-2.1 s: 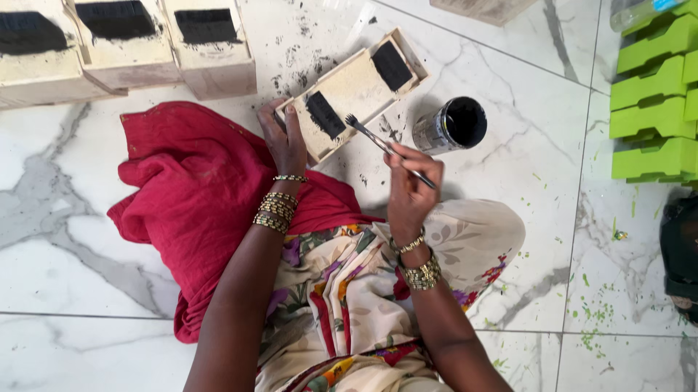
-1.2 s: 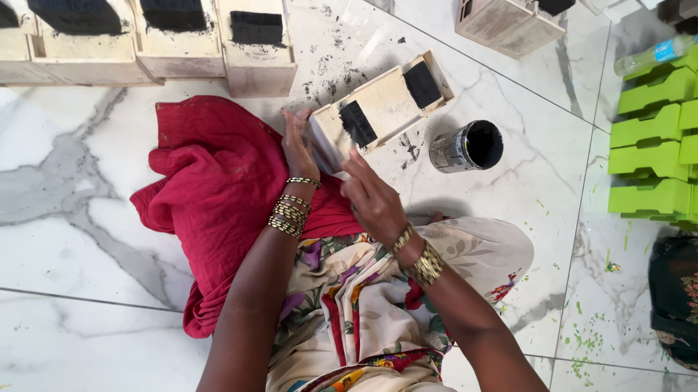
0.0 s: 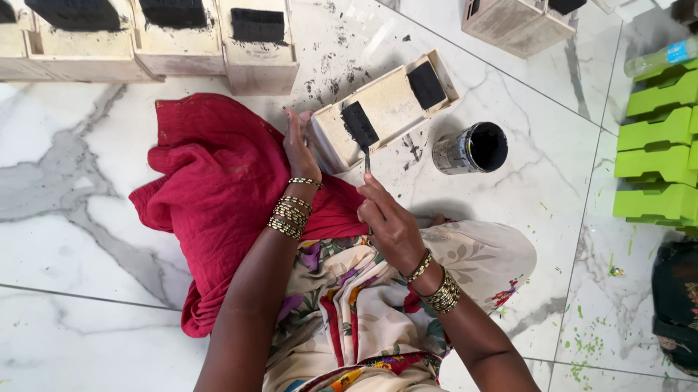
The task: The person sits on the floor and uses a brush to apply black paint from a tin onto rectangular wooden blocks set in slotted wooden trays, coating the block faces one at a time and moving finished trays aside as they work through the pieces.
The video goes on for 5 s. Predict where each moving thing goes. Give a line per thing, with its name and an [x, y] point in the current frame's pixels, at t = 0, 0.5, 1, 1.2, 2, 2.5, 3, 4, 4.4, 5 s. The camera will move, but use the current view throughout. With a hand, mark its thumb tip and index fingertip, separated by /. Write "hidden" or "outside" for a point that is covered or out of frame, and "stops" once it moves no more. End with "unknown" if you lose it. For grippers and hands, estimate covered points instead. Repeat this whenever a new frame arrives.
paintbrush: [368, 172] [362, 165] [351, 146] [364, 168] [386, 144] [401, 136] [363, 161] [393, 179] [413, 174] [424, 169]
left hand: [287, 111]/[304, 107] [284, 114]/[307, 112] [278, 111]/[307, 110] [285, 113]/[309, 113] [282, 114]/[304, 113] [300, 114]/[305, 115] stops
right hand: [369, 208]/[367, 212] [364, 191]/[363, 195] [349, 170]/[349, 180] [364, 206]/[362, 210] [392, 167]/[391, 175] [411, 143]/[415, 150] [370, 195]/[367, 201] [399, 212]/[400, 218] [419, 177]/[431, 182] [430, 175]/[443, 182]

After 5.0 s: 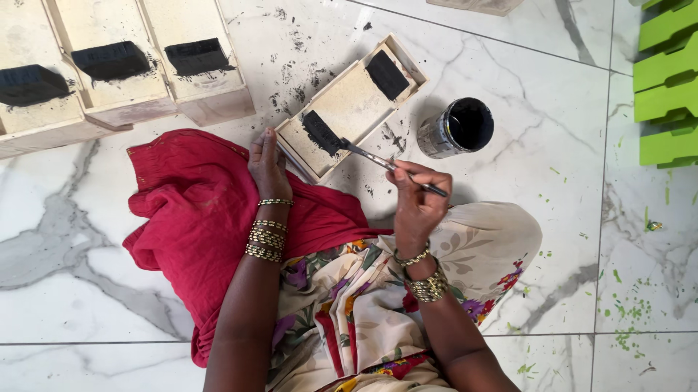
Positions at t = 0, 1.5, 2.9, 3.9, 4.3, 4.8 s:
paintbrush: [393, 167] [459, 130] [478, 97] [530, 82] [533, 81] [528, 123]
cream tray with two black blocks: [349, 108] [347, 112] [253, 8] [261, 17] stops
cream tray with two black blocks: [458, 4] [458, 4] [458, 4] outside [436, 40] [382, 115]
left hand: [270, 133]/[271, 132] [308, 155]/[286, 140] [282, 59]/[260, 113] outside [390, 107]/[379, 94] [322, 148]/[314, 135]
right hand: [399, 172]/[415, 176] [476, 137]/[489, 141] [493, 108]/[511, 110] [552, 95]/[557, 100] [555, 93]/[563, 98] [538, 124]/[552, 127]

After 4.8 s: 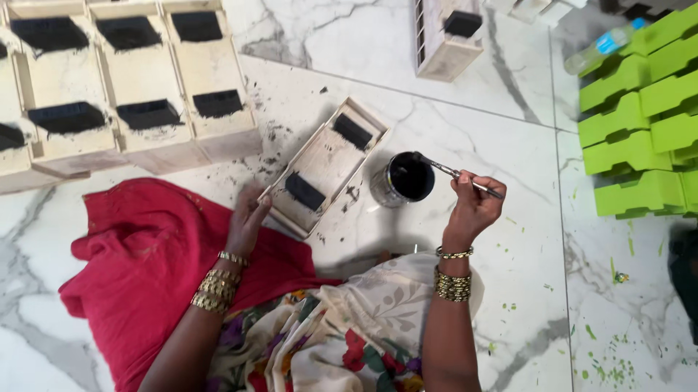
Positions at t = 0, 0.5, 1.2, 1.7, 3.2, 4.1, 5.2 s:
paintbrush: [458, 174] [423, 171] [429, 172] [433, 174] [330, 200] [424, 175] [318, 190]
cream tray with two black blocks: [325, 167] [324, 166] [300, 160] [300, 158] [312, 159] [309, 165] [313, 161]
left hand: [269, 197]/[266, 185] [275, 203]/[266, 183] [256, 195]/[239, 181] [237, 246]/[224, 239] [258, 195]/[263, 189] [262, 210]/[267, 206] [259, 196]/[267, 201]
right hand: [466, 175]/[479, 178] [418, 169]/[424, 170] [428, 167]/[435, 169] [438, 168]/[446, 170] [336, 200]/[344, 197] [425, 173]/[432, 173] [329, 193]/[340, 189]

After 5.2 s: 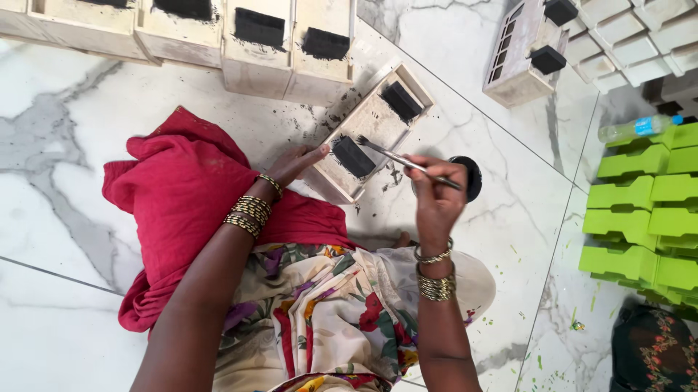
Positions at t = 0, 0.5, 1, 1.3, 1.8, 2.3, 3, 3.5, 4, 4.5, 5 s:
paintbrush: [409, 163] [401, 163] [506, 194] [477, 183] [494, 195] [498, 198] [493, 200] [457, 167] [417, 172] [412, 170] [404, 166]
right hand: [418, 170]/[431, 170] [408, 169]/[418, 171] [511, 196]/[529, 196] [475, 182]/[483, 183] [497, 195]/[508, 199] [506, 199]/[516, 205] [504, 209]/[515, 214] [476, 179]/[488, 179] [428, 174]/[442, 173] [416, 170]/[431, 168] [404, 166]/[419, 164]

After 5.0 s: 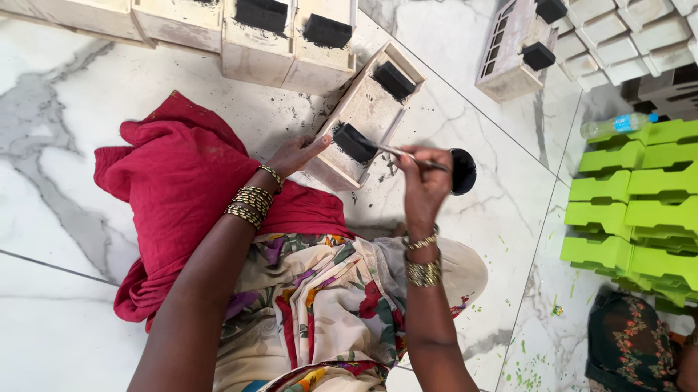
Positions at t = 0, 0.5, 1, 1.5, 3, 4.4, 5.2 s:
paintbrush: [406, 156] [392, 152] [399, 163] [363, 180] [373, 204] [374, 188] [406, 182]
left hand: [329, 139]/[316, 143] [329, 138]/[318, 143] [328, 138]/[319, 142] [326, 136]/[316, 140] [327, 136]/[315, 141] [320, 135]/[311, 141] [307, 130]/[294, 132]
right hand: [406, 156]/[420, 154] [396, 157]/[409, 157] [404, 170]/[417, 171] [368, 189]/[370, 196] [374, 217]/[376, 224] [377, 199]/[380, 203] [409, 186]/[419, 189]

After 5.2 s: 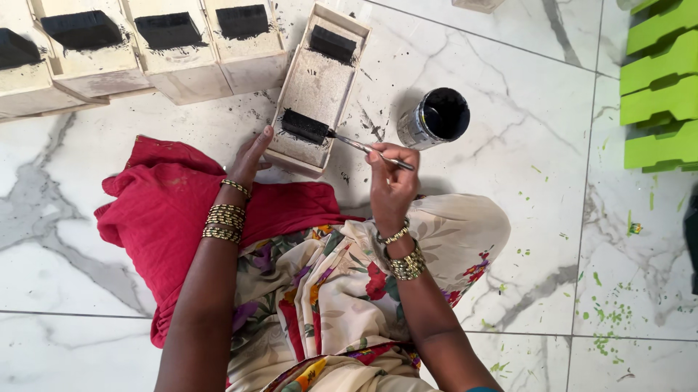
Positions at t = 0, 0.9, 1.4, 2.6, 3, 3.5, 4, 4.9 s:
paintbrush: [370, 150] [363, 157] [374, 146] [354, 128] [340, 131] [335, 129] [330, 123] [347, 141]
cream tray with two black blocks: [318, 89] [313, 90] [314, 91] [311, 125] stops
left hand: [265, 129]/[266, 133] [258, 130]/[260, 131] [262, 134]/[263, 133] [240, 135]/[223, 109] stops
right hand: [374, 154]/[386, 154] [365, 157]/[375, 158] [377, 151]/[389, 151] [362, 138]/[373, 138] [345, 136]/[355, 138] [339, 133]/[348, 134] [334, 128]/[343, 128] [348, 143]/[359, 141]

